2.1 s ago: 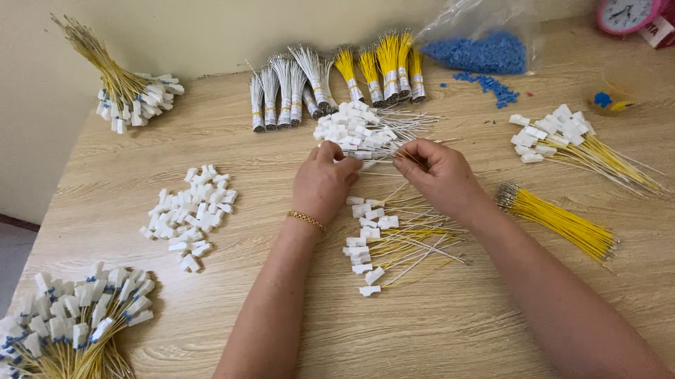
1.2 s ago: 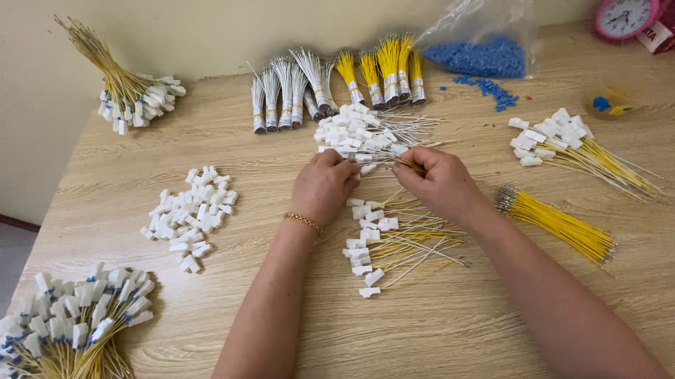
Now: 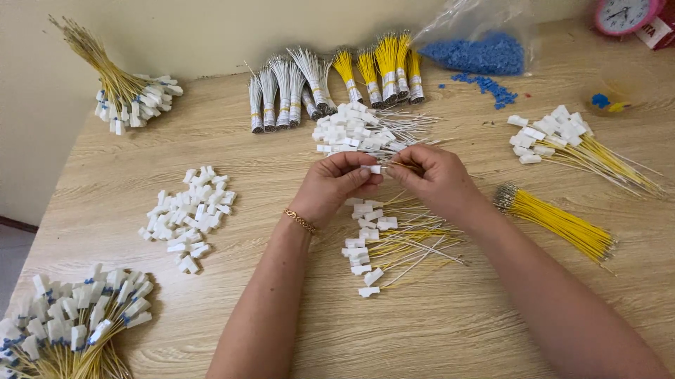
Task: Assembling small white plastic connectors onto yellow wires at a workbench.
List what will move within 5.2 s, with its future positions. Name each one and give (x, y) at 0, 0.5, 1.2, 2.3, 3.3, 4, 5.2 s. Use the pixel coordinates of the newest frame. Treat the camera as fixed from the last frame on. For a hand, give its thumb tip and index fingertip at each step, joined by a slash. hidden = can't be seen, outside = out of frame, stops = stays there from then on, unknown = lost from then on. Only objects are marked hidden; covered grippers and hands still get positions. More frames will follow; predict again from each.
white connector with wire: (372, 169) (376, 171) (372, 182) (376, 197) stops
left hand: (369, 173)/(372, 161) (373, 173)/(373, 163) (368, 187)/(368, 177) (367, 170)/(364, 159) (374, 167)/(373, 160) stops

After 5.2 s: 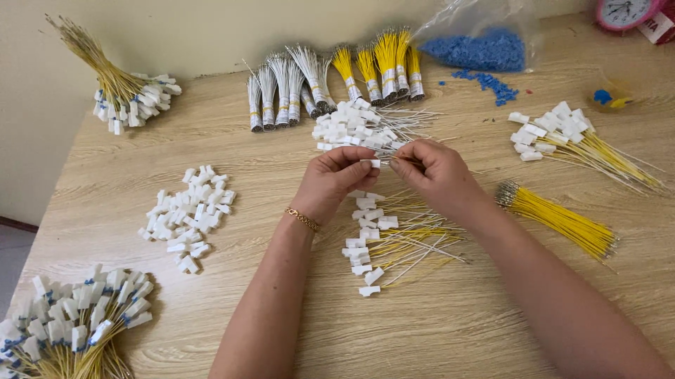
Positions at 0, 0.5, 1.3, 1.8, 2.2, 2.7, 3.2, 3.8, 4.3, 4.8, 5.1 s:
small bunch of yellow wires: (407, 160) (400, 163) (430, 134) (420, 152) (416, 158) (409, 163) (408, 166) (405, 162) (403, 166) hidden hidden
white connector with wire: (371, 163) (380, 167) (354, 193) (354, 193) (354, 193) (354, 193) (354, 193) hidden hidden hidden hidden
white connector with wire: hidden hidden hidden (339, 164) (368, 159) (370, 166) (372, 168) (377, 167) (377, 172) (359, 194) (359, 194)
left hand: (370, 166)/(372, 154) (376, 167)/(378, 159) (352, 186)/(355, 176) (340, 172)/(339, 162) (360, 163)/(361, 153) (360, 163)/(366, 157) (362, 164)/(368, 159) (369, 164)/(375, 158) (370, 167)/(372, 163) (342, 168)/(340, 158) (354, 170)/(353, 161)
right hand: (395, 164)/(396, 165) (395, 165)/(394, 165) (424, 134)/(420, 130) (403, 152)/(401, 150) (396, 160)/(395, 157) (395, 167)/(396, 166) (393, 170)/(393, 170) (394, 167)/(393, 164) (392, 168)/(390, 168) (407, 150)/(410, 150) (394, 160)/(391, 159)

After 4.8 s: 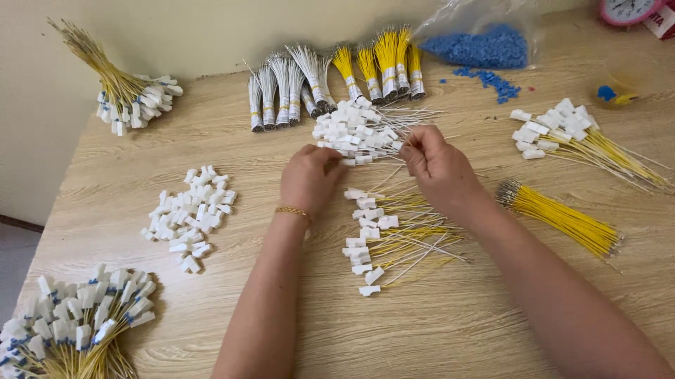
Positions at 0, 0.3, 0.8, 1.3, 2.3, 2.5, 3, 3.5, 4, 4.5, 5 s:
white connector with wire: (347, 161) (351, 163) (348, 163) (365, 163) (370, 166) (376, 169) (370, 187) (364, 204) stops
bunch of white connectors with yellow and white wires: (385, 241) (385, 241) (385, 241) (385, 241) (385, 241) (385, 241) (385, 241) (376, 228) (369, 226) (447, 136) (600, 89)
left hand: (342, 168)/(339, 158) (353, 170)/(352, 161) (347, 170)/(350, 159) (366, 167)/(367, 153) (368, 168)/(370, 157) (376, 170)/(376, 159) (377, 180)/(380, 169) (353, 168)/(364, 159) (352, 153)/(366, 155) (356, 152)/(368, 157) (358, 155)/(369, 159)
right hand: (405, 149)/(408, 150) (391, 160)/(389, 159) (392, 165)/(390, 161) (394, 162)/(391, 162) (391, 162)/(389, 164) (390, 166)/(391, 168) (393, 223)/(386, 170) (390, 253)/(379, 180) (389, 221)/(392, 219) (450, 163)/(439, 164) (612, 114)/(625, 101)

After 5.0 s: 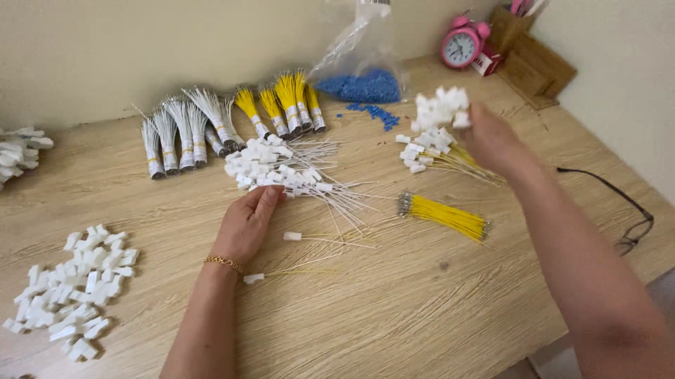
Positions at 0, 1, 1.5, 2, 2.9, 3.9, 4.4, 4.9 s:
white connector with wire: (292, 236) (259, 248) (376, 164) hidden hidden hidden hidden hidden
bunch of white connectors with yellow and white wires: (450, 114) (436, 143) stops
white connector with wire: (253, 278) (243, 279) (343, 163) hidden hidden hidden hidden hidden
bunch of yellow wires: hidden hidden hidden (421, 205) (460, 154) (355, 145) (304, 158) (285, 187)
pile of white connectors with white wires: (272, 168) (272, 168) (272, 168) (272, 168) (272, 168) (263, 169) (244, 170) (244, 170)
left hand: (273, 188)/(285, 189) (269, 192)/(280, 190) (272, 192)/(284, 193) (278, 197)/(283, 192) (324, 204)/(334, 196) (307, 193)/(305, 189) (270, 184)/(267, 177) (264, 195)/(264, 191)
right hand: (462, 131)/(468, 122) (299, 272)/(309, 237) (401, 172)/(409, 175) (421, 219)/(431, 195) (458, 164)/(462, 177) (339, 163)/(349, 162) (288, 166)/(302, 181) (273, 195)/(282, 200)

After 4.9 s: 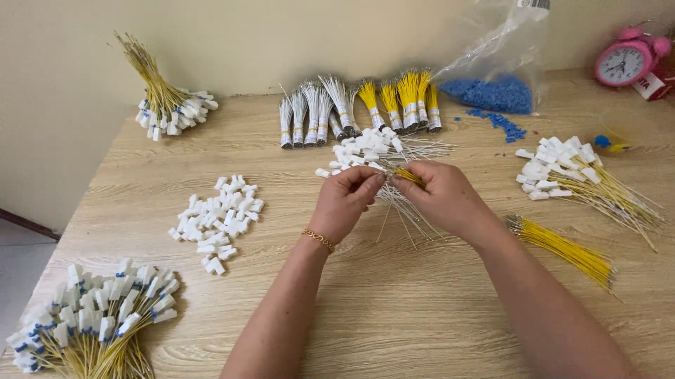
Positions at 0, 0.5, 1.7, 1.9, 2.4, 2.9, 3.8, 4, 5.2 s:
bunch of yellow wires: (408, 176) (406, 172) (410, 171) (409, 171) (405, 173) (398, 176) (454, 131) (456, 139) (427, 150)
white connector with wire: (382, 177) (380, 175) (375, 176) (372, 177) (379, 181) (382, 183) (416, 264) (413, 258) (362, 280)
pile of white connectors with white wires: (365, 154) (365, 154) (365, 154) (365, 154) (365, 154) (365, 154) (365, 154) (365, 154) (381, 160)
left hand: (382, 179)/(382, 176) (379, 180)/(381, 181) (367, 172)/(372, 165) (366, 174)/(370, 163) (376, 183)/(379, 169) (377, 186)/(378, 174) (417, 241)/(406, 225) (422, 272)/(409, 256) (371, 160)/(376, 160)
right hand: (395, 181)/(401, 187) (395, 184)/(396, 182) (395, 177)/(399, 182) (396, 179)/(400, 184) (392, 181)/(398, 180) (392, 185)/(398, 185) (446, 132)/(445, 154) (424, 157)/(440, 152) (422, 158)/(423, 166)

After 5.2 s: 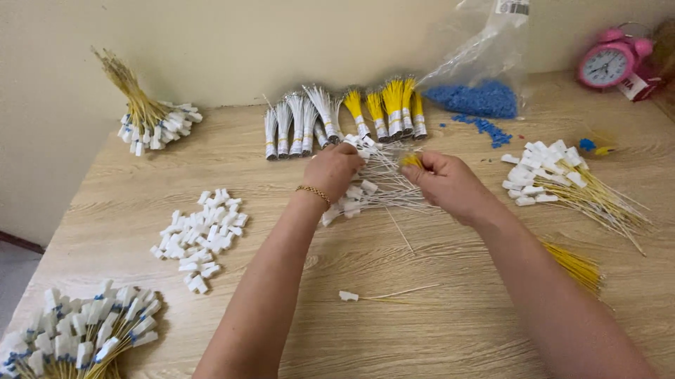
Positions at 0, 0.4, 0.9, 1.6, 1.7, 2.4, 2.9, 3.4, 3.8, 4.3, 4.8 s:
bunch of yellow wires: (411, 160) (396, 166) (398, 170) (389, 181) (392, 181) (394, 180) (400, 178) (400, 179) (397, 182) (397, 184) (392, 186)
left hand: (357, 169)/(362, 169) (353, 172)/(358, 172) (349, 169)/(354, 169) (367, 186)/(369, 184) (368, 186)/(368, 183) (367, 186)/(368, 183) (358, 183)/(361, 176) (359, 186)/(362, 173) (358, 193)/(360, 175) (363, 195)/(366, 179) (364, 195)/(366, 181)
right hand: (406, 168)/(407, 176) (388, 172)/(391, 183) (389, 177)/(395, 186) (382, 192)/(388, 194) (376, 189)/(384, 191) (380, 188)/(384, 187) (384, 188)/(392, 192) (385, 187)/(393, 188) (384, 191)/(391, 191) (382, 192)/(390, 194) (384, 193)/(385, 190)

